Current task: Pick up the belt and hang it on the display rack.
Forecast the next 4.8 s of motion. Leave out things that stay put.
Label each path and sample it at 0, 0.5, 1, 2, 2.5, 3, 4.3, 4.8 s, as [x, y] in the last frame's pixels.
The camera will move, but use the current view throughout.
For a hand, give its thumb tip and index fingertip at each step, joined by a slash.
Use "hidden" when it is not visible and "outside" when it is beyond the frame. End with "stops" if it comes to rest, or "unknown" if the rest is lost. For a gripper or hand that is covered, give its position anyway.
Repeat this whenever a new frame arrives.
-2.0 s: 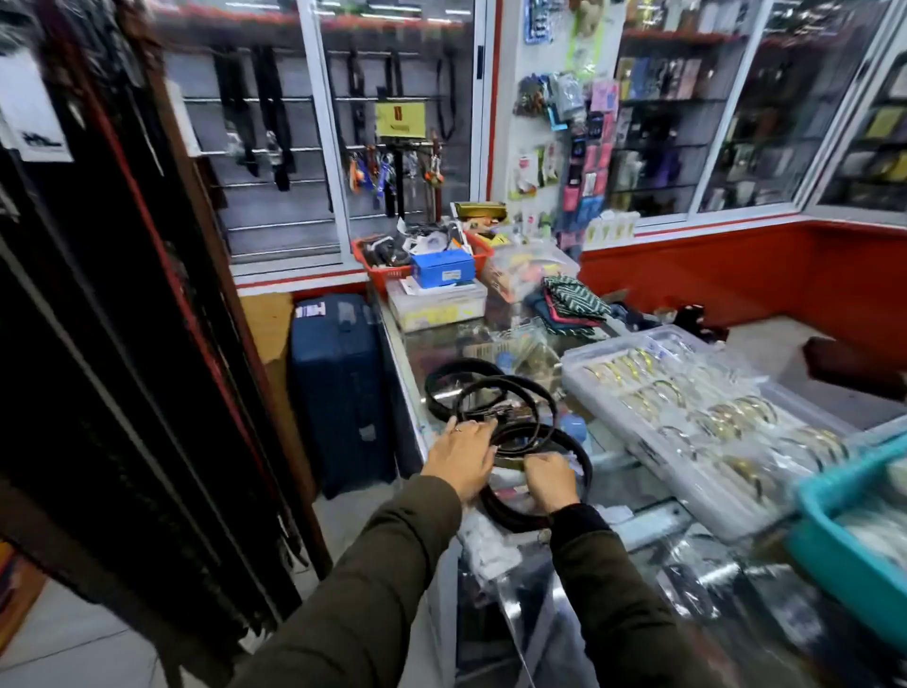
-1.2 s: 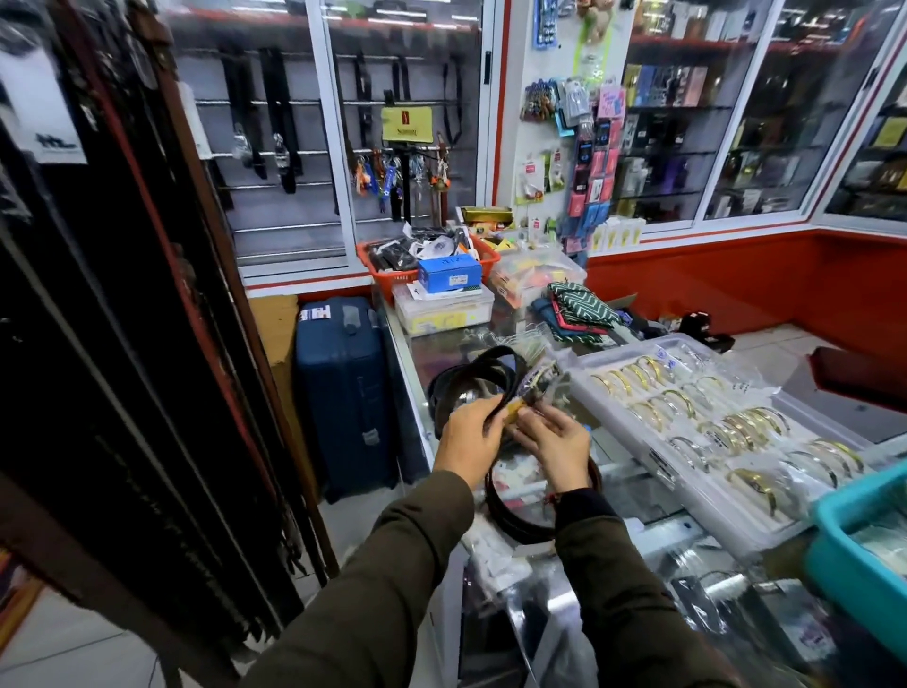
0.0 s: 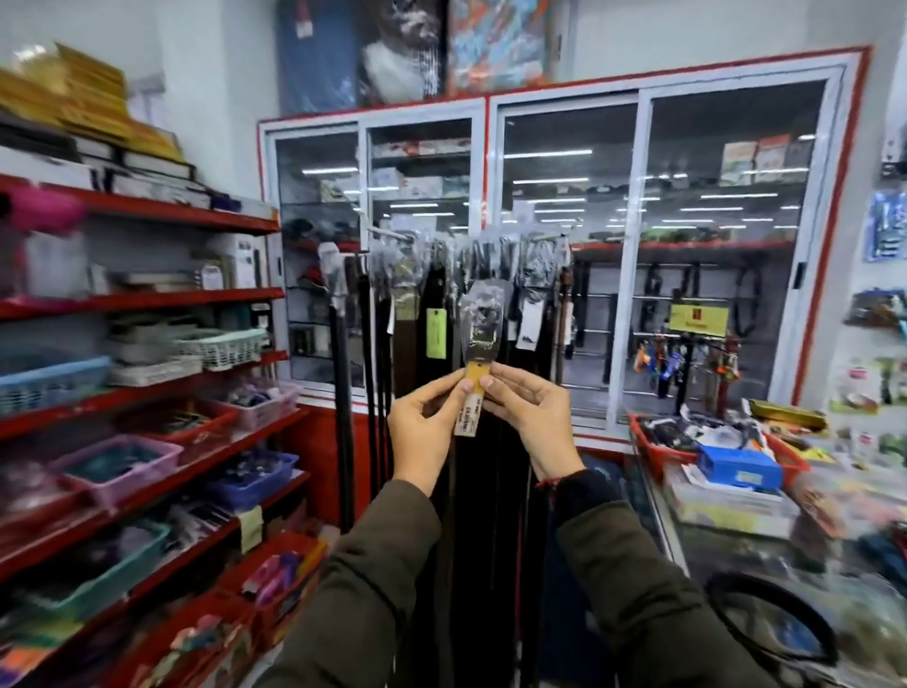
black belt with yellow tag: [472, 496] [377, 426] [381, 425] [384, 438] stops
black belt with yellow tag: outside outside outside outside outside outside [550, 648] [413, 501]
left hand: [467, 386]/[464, 373] [359, 279]/[361, 275] [369, 287]/[370, 286] [561, 531]/[553, 489] outside outside [555, 508]/[554, 490] [401, 334]/[400, 322]
right hand: [485, 381]/[485, 364] [379, 275]/[381, 266] [385, 284]/[385, 281] [606, 540]/[619, 501] outside outside [569, 521]/[575, 494] [420, 344]/[425, 324]

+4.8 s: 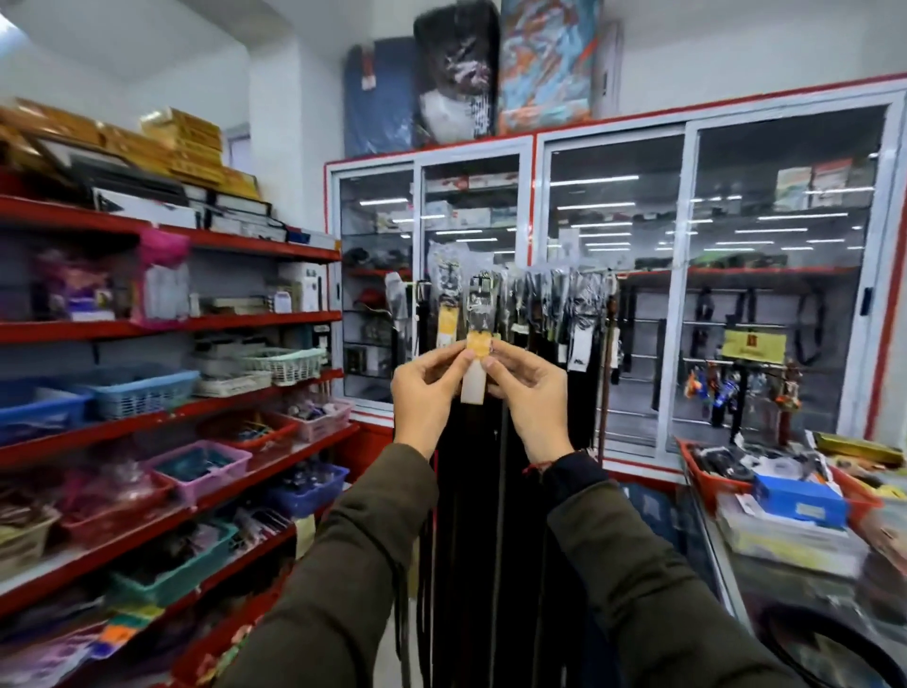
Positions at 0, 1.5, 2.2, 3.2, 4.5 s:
black belt with yellow tag: [478, 496] [455, 414] stops
black belt with gold buckle: [829, 650] [829, 650] [826, 652] [747, 629] [609, 448]
left hand: [470, 354]/[469, 344] [546, 496]/[550, 459] [788, 656]/[794, 624] [753, 587]/[751, 578] [613, 320]/[605, 314]
right hand: [485, 362]/[489, 346] [578, 492]/[592, 459] outside [770, 604]/[781, 601] [632, 331]/[631, 318]

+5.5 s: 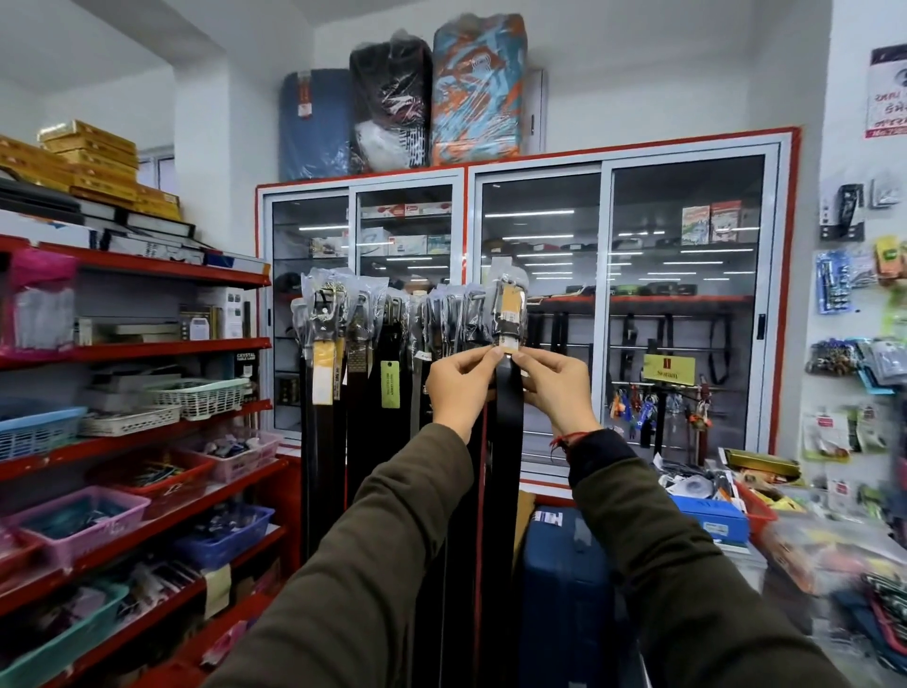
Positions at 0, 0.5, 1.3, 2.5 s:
black belt with gold buckle: [502, 475] [504, 478] [483, 451] [483, 451]
left hand: [498, 354]/[498, 352] [495, 356]/[493, 355] [482, 370]/[486, 315] [320, 363]/[317, 318]
right hand: [514, 358]/[513, 354] [512, 356]/[511, 352] [506, 365]/[520, 319] [336, 368]/[344, 326]

